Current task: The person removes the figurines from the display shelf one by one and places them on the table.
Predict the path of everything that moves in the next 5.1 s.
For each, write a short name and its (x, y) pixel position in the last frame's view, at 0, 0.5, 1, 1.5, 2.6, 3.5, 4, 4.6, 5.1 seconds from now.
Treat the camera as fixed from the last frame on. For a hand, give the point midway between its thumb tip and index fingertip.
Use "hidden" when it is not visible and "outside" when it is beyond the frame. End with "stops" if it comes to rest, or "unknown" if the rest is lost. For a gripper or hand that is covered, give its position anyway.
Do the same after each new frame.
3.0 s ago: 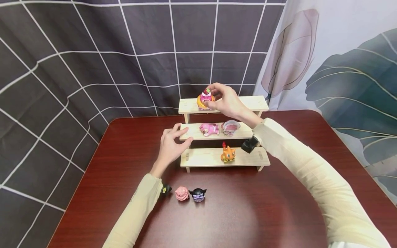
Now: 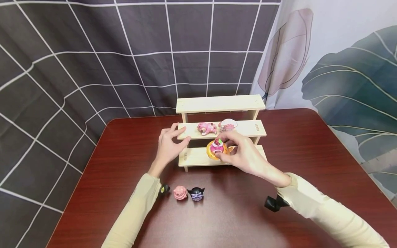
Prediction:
pink figurine on an orange tart base: (217, 149) (217, 158) (216, 167) (217, 176) (215, 185) (214, 188) stops
right hand: (220, 149) (220, 158) (220, 168) (220, 176) (217, 185) (216, 189) (217, 191) (217, 191) (223, 187)

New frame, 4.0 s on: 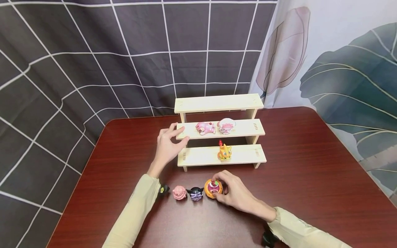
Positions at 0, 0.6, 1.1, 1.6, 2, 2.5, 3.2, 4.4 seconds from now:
right hand: (216, 190) (216, 190) (222, 187) (239, 169) (249, 143) (244, 132) (237, 126) (229, 125)

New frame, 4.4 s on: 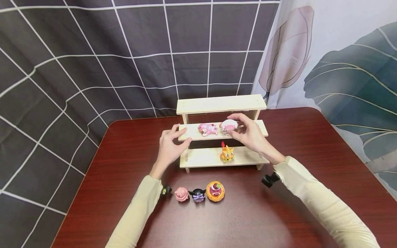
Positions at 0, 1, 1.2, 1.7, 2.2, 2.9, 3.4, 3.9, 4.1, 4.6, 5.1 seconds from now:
round white and pink figurine: (229, 127) (231, 127) (233, 128) (236, 131) (241, 135) (247, 144) (249, 152) (248, 160) (246, 164) (243, 171) (240, 178)
right hand: (232, 126) (234, 126) (236, 127) (240, 131) (243, 135) (250, 144) (251, 152) (250, 161) (249, 166) (245, 172) (241, 179)

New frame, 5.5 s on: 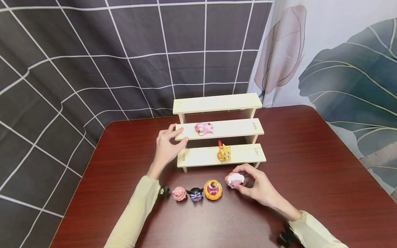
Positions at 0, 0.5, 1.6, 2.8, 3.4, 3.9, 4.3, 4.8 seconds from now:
right hand: (237, 180) (235, 185) (235, 188) (236, 188) (238, 187) (246, 171) (247, 154) (237, 139)

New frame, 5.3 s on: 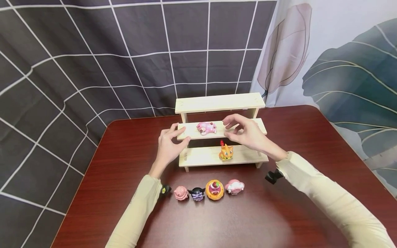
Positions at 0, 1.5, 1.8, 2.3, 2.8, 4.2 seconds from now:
pink reclining bear figurine: (207, 128) (207, 128) (207, 128) (207, 128) (209, 129) (238, 133)
right hand: (227, 129) (213, 128) (212, 128) (212, 129) (215, 129) (245, 135)

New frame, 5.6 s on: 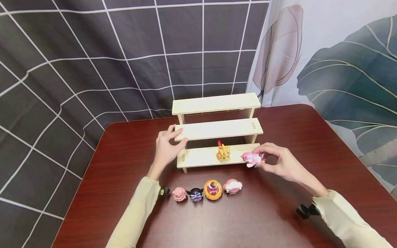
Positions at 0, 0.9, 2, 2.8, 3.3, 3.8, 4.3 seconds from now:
pink reclining bear figurine: (252, 159) (257, 174) (251, 180) stops
right hand: (259, 161) (264, 176) (257, 181) (255, 183) (255, 184) (258, 178) (252, 168)

